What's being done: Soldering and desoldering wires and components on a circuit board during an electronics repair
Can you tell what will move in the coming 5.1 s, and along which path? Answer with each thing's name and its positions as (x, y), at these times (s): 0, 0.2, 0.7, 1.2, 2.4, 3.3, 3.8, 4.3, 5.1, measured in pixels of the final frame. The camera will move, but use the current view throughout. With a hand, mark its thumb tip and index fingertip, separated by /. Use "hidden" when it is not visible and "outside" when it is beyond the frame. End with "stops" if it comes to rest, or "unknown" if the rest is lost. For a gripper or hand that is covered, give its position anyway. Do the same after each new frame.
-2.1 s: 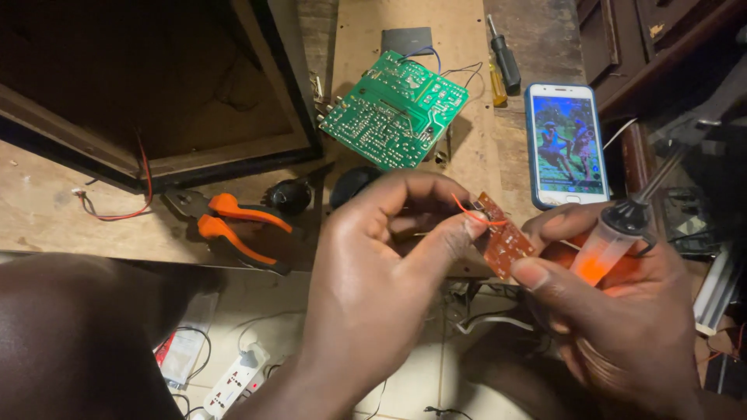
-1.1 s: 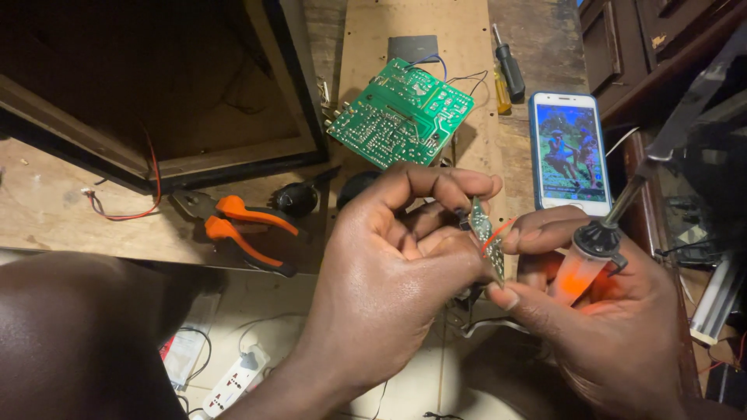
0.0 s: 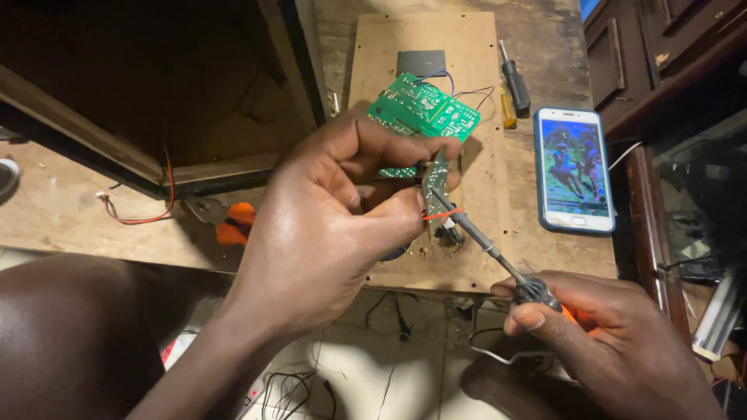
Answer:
small brown and green circuit board with red wire: (437, 190) (437, 191) (438, 193) (429, 197) (491, 225) (508, 225) (513, 231) (503, 233) (514, 252)
soldering iron with glowing orange handle: (532, 292) (535, 294) (537, 295) (536, 295) (556, 206) (586, 196) (603, 217) (588, 229) (606, 246)
orange and grey pliers: (237, 223) (237, 223) (237, 223) (237, 223) (247, 247) (392, 309) (456, 315) (447, 317) (447, 342)
left hand: (430, 202)/(421, 171) (439, 204)/(426, 173) (422, 209)/(436, 164) (412, 218)/(429, 184) (264, 259)/(228, 227) (406, 310)/(430, 289) (436, 327)/(465, 296) (425, 332)/(458, 279) (464, 418)/(495, 314)
right hand: (523, 317)/(504, 315) (525, 323)/(503, 311) (525, 324)/(504, 312) (526, 327)/(510, 299) (513, 243)/(516, 237) (529, 237)/(533, 222) (538, 256)/(541, 238) (531, 265)/(534, 244) (546, 282)/(545, 261)

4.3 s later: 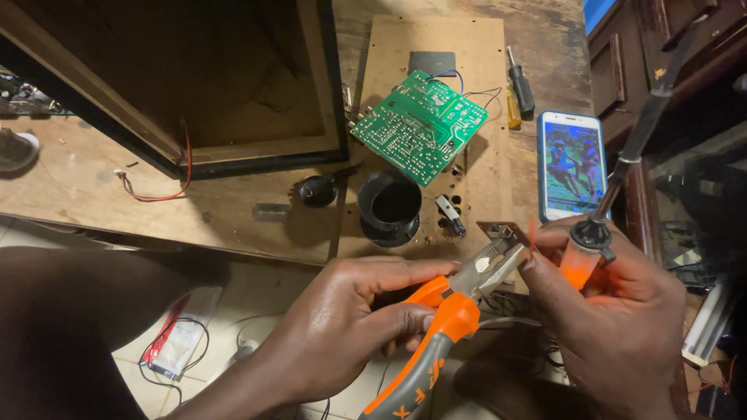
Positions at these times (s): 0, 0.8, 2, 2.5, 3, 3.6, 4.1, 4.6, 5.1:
small brown and green circuit board with red wire: (505, 234) (516, 253) (500, 272) (499, 274) (460, 265) (384, 229) stops
soldering iron with glowing orange handle: (591, 234) (607, 253) (569, 282) (576, 282) (575, 273) (537, 313) (525, 318) stops
orange and grey pliers: (447, 309) (442, 327) (428, 338) (425, 338) (358, 295) (289, 256) (288, 250) (283, 245) (271, 239)
left hand: (423, 325)/(458, 276) (459, 408)/(493, 311) (458, 358)/(467, 264) (449, 359)/(463, 267) (386, 346)/(429, 274) (323, 296)/(356, 249) (296, 281)/(360, 249) (296, 269)/(366, 250) (273, 265)/(356, 240)
right hand: (531, 268)/(536, 246) (545, 285)/(545, 265) (517, 309)/(516, 277) (517, 310)/(524, 282) (537, 313)/(531, 284) (532, 351)/(528, 344) (525, 357)/(517, 348) (520, 351)/(518, 351) (526, 348)/(524, 348)

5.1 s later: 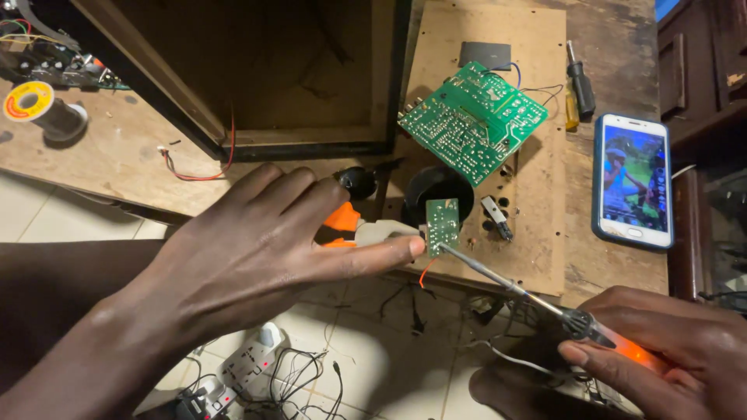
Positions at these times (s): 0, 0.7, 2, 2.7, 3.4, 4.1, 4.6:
soldering iron with glowing orange handle: (577, 323) (572, 321) (568, 327) (565, 341) (572, 344) (568, 324) (578, 327)
orange and grey pliers: (340, 224) (346, 212) (336, 216) (334, 222) (328, 223) (323, 215) (327, 212)
left hand: (324, 251)/(414, 232) (331, 239)/(424, 227) (318, 247)/(411, 227) (307, 245)/(416, 234) (303, 252)/(411, 230) (288, 240)/(401, 216) (294, 248)/(398, 208)
right hand: (574, 359)/(571, 359) (574, 359)/(588, 387) (566, 360)/(601, 398) (561, 379)/(570, 401) (574, 388)/(600, 415) (573, 364)/(597, 404) (579, 367)/(595, 391)

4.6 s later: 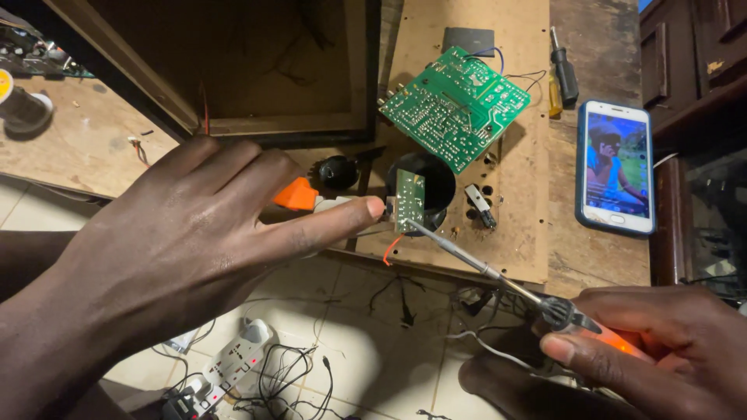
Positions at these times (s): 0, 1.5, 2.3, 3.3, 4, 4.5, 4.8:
soldering iron with glowing orange handle: (557, 313) (544, 305) (546, 305) (539, 296) (548, 295) (553, 294) (546, 295)
left hand: (263, 240)/(369, 195) (272, 230)/(384, 189) (270, 234)/(379, 188) (272, 228)/(376, 192) (272, 227)/(376, 190) (274, 225)/(379, 189) (277, 224)/(375, 189)
right hand: (558, 352)/(574, 376) (551, 340)/(534, 366) (553, 340)/(530, 358) (541, 331)/(540, 368) (549, 335)/(529, 346) (555, 335)/(530, 346) (547, 332)/(535, 360)

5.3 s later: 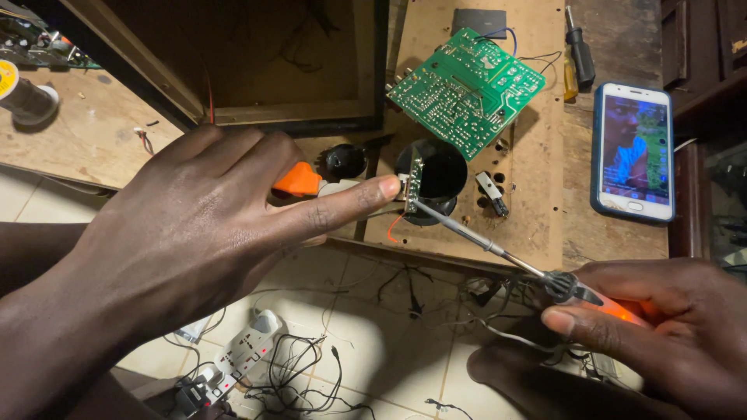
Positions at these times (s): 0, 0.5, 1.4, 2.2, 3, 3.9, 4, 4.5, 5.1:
soldering iron with glowing orange handle: (559, 287) (566, 289) (561, 288) (556, 287) (545, 286) (537, 291) (532, 293) (542, 289) (548, 284)
orange and grey pliers: (296, 184) (299, 186) (298, 198) (299, 206) (295, 208) (290, 206) (288, 207) (297, 207) (297, 212)
left hand: (281, 215)/(387, 176) (294, 231)/(388, 176) (303, 239)/(386, 173) (311, 247)/(392, 171) (310, 253)/(379, 167) (300, 252)/(372, 175) (303, 255)/(372, 170) (312, 250)/(382, 171) (310, 263)/(384, 173)
right hand: (561, 325)/(543, 346) (571, 328)/(532, 340) (563, 324)/(547, 351) (556, 326)/(552, 359) (550, 318)/(559, 363) (536, 316)/(582, 375) (539, 327)/(550, 361) (539, 314)/(570, 374) (546, 315)/(570, 361)

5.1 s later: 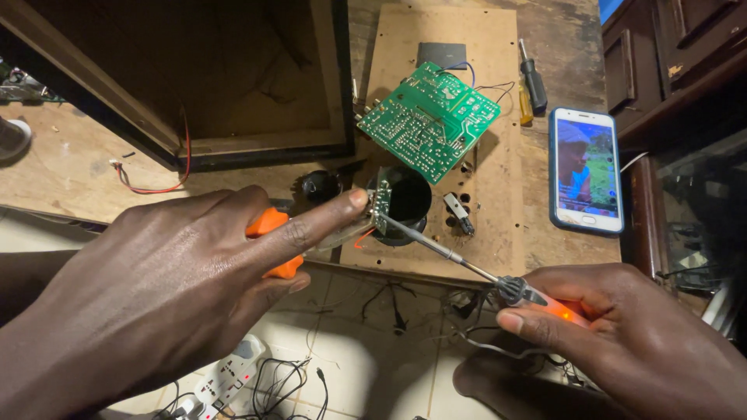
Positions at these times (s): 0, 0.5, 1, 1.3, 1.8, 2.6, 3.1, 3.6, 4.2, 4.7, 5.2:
small brown and green circuit board with red wire: (382, 202) (381, 202) (381, 202) (381, 199) (380, 202) (395, 200) (430, 211) (431, 217) (425, 221) (403, 207) (401, 205)
soldering iron with glowing orange handle: (511, 291) (517, 291) (511, 291) (509, 291) (510, 292) (475, 200) (505, 203) (499, 204) (494, 208) (466, 202) (461, 202)
orange and grey pliers: (272, 234) (272, 235) (271, 235) (271, 235) (270, 237) (305, 257) (327, 271) (330, 266) (327, 252) (307, 246) (307, 245)
left hand: (286, 282)/(353, 195) (287, 282)/(354, 194) (286, 282)/(352, 191) (286, 280)/(349, 189) (288, 285)/(348, 190) (332, 291)/(368, 189) (343, 296)/(349, 187) (352, 292)/(347, 209) (355, 289)/(384, 212) (350, 274)/(383, 196) (352, 276)/(379, 196)
right hand: (510, 319)/(534, 362) (516, 324)/(540, 362) (508, 317)/(530, 365) (508, 318)/(528, 366) (509, 318)/(542, 367) (410, 265)/(425, 182) (430, 267)/(472, 267) (435, 270)/(465, 252) (433, 269)/(464, 259) (415, 250)/(420, 223) (413, 248)/(435, 249)

